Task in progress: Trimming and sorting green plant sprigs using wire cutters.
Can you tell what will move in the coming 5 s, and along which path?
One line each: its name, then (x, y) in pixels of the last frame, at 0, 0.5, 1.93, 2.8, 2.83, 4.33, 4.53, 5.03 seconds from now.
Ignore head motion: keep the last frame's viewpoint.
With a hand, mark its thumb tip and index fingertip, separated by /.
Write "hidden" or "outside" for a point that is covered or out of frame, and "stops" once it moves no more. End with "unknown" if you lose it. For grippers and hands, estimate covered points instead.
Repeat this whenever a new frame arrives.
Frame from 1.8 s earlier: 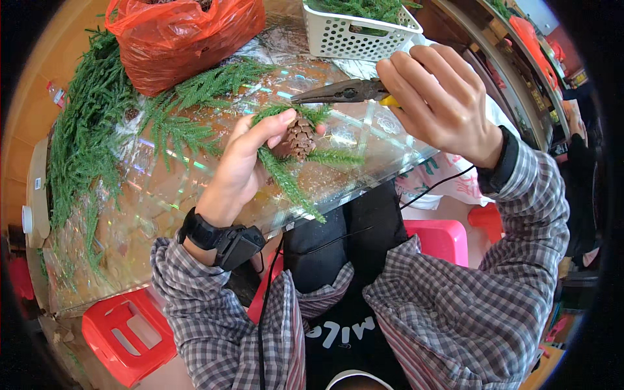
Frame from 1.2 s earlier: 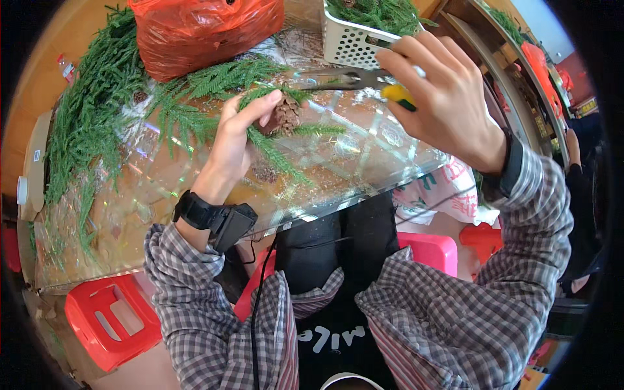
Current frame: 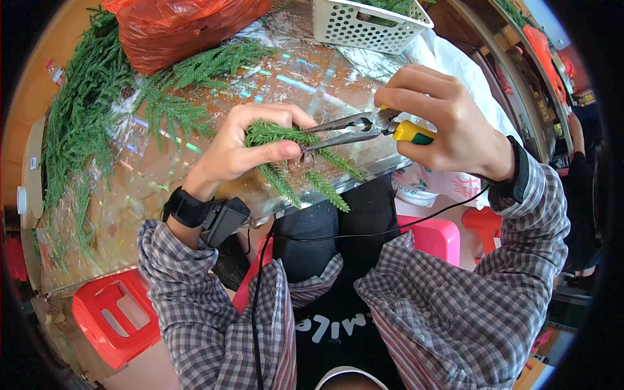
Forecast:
yellow and green handled pliers: (382, 122) (382, 126) (383, 132) (380, 119) (380, 119) (368, 106) stops
green sprig ring with pine cone: (285, 148) (287, 150) (290, 153) (291, 151) (291, 151) (285, 138) (286, 137) (290, 132)
left hand: (297, 155)/(299, 142) (294, 154)/(294, 136) (304, 168)/(293, 154) (310, 161)/(294, 146) (309, 161)/(292, 147) (307, 144)/(292, 131) (307, 142)/(291, 130) (305, 130)/(302, 120)
right hand: (409, 132)/(384, 99) (407, 137)/(385, 106) (407, 149)/(384, 116) (402, 130)/(381, 95) (402, 128)/(381, 95) (388, 115)/(371, 86) (388, 117)/(369, 88) (384, 124)/(360, 93)

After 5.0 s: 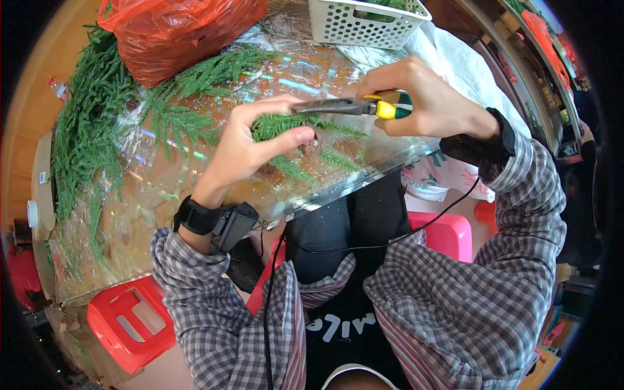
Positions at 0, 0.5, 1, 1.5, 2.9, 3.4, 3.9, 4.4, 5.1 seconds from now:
yellow and green handled pliers: (369, 106) (357, 112) (332, 106) (338, 103) stops
green sprig ring with pine cone: (294, 136) (261, 95) (262, 77) (289, 82) outside hidden hidden hidden hidden
white woven sack of greenery: (466, 132) (466, 132) (466, 132) (466, 132) (466, 132) (466, 132) (475, 136) (478, 115) (467, 129)
left hand: (309, 134)/(305, 124) (236, 80)/(257, 71) (234, 74)/(253, 63) (265, 89)/(284, 106) (270, 97)/(269, 57) (266, 91)/(278, 60) (245, 79)/(252, 81) (238, 81)/(238, 61) (240, 78)/(244, 62)
right hand: (388, 122)/(362, 93) (365, 122)/(376, 105) (345, 122)/(354, 103) (311, 80)/(306, 50) outside outside (477, 142)/(474, 139) (504, 89)/(511, 75) (472, 94)/(469, 83)

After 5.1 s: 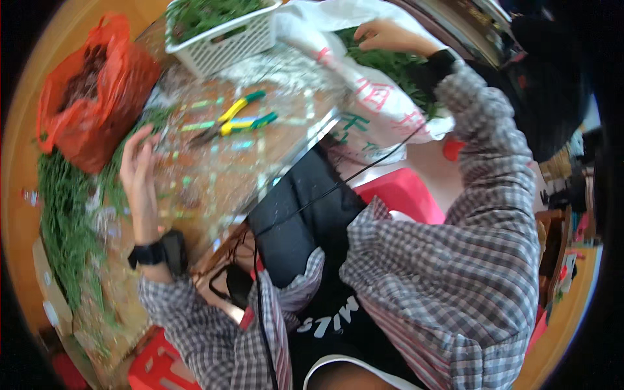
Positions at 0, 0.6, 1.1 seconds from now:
white woven sack of greenery: (371, 83) (355, 136) (355, 136)
left hand: (145, 144)/(146, 129) (121, 131)/(129, 116) (121, 132)/(130, 116)
right hand: (365, 48)/(360, 39) (157, 119)/(169, 100) (123, 129)/(148, 110)

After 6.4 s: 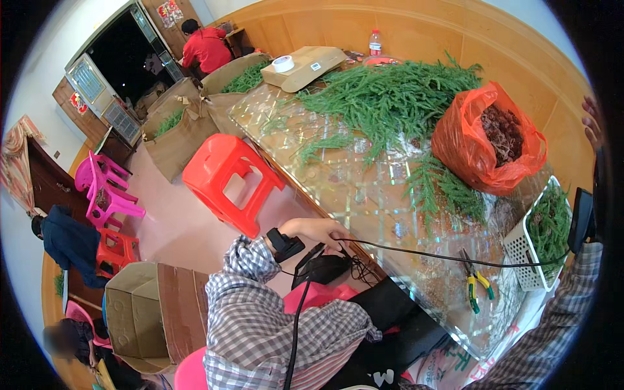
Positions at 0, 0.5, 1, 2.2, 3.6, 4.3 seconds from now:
left hand: (341, 248)/(350, 246) (339, 264)/(350, 259) (331, 300)/(334, 301) (475, 191)/(482, 193) (468, 211)/(478, 210) (468, 208)/(477, 205)

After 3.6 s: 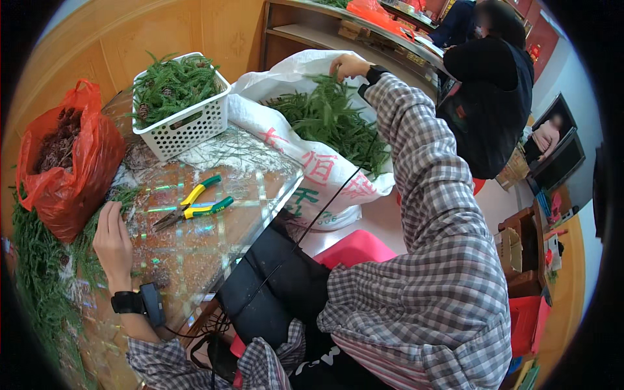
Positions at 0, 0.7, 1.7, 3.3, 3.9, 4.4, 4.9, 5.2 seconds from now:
plain green sprig ring: (331, 90) (326, 107) (360, 92) (351, 88) (349, 90) (376, 104) hidden hidden
left hand: (116, 217)/(115, 204) (111, 219)/(108, 205) (115, 218)/(112, 204) (119, 217)/(116, 205) (119, 218)/(116, 205) (119, 217)/(117, 204) (115, 227)/(113, 215) (119, 242)/(117, 230)
right hand: (338, 80)/(333, 74) (341, 99)/(332, 99) (360, 84)/(362, 83) (360, 97)/(350, 90) (359, 96)/(352, 91) (378, 93)/(370, 83) (334, 103)/(331, 98) (312, 105)/(309, 108)

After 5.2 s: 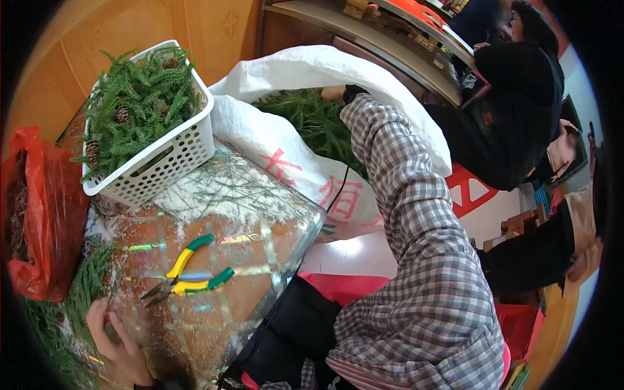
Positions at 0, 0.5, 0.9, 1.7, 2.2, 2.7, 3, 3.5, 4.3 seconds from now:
left hand: (108, 315)/(101, 302) (111, 311)/(104, 298) (114, 303)/(110, 292) (110, 302)/(106, 289) (109, 305)/(105, 293) (124, 314)/(117, 306) (137, 299)/(130, 290) (116, 288)/(109, 283) (114, 293)/(109, 286)
right hand: (322, 96)/(318, 98) (321, 94)/(318, 92) (352, 101)/(342, 94) (350, 109)/(345, 110) (381, 86)/(380, 83) (448, 132)/(447, 129) (326, 92)/(326, 90) (154, 166)/(153, 162) (255, 111)/(249, 111)

